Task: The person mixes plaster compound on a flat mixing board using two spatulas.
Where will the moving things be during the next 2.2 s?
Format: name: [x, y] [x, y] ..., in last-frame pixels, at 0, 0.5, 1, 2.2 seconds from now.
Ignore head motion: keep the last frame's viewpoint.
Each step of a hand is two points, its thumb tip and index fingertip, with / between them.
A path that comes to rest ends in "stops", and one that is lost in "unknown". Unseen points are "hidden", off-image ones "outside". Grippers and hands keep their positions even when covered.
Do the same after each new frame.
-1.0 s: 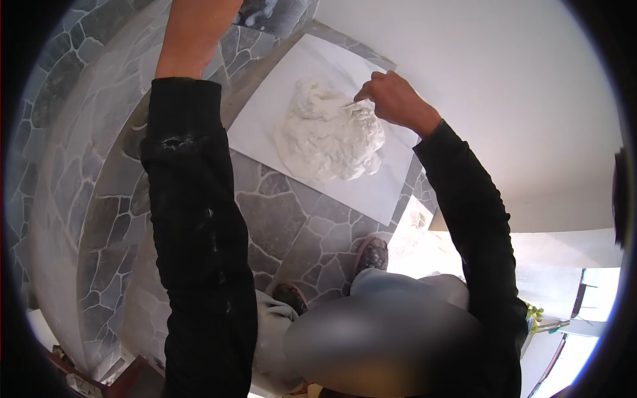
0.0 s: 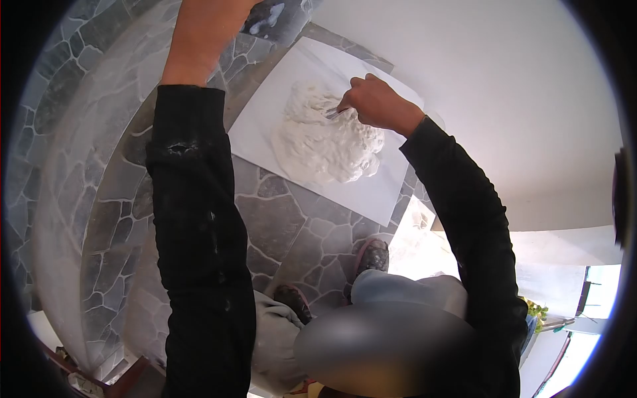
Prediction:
small metal spatula: [334, 111] [331, 87] [319, 80] hidden
wide plaster-smeared metal spatula: [269, 18] [256, 11] [272, 17] hidden
right hand: [367, 100]/[344, 102] [367, 78]/[341, 80] [351, 78]/[328, 76] unknown

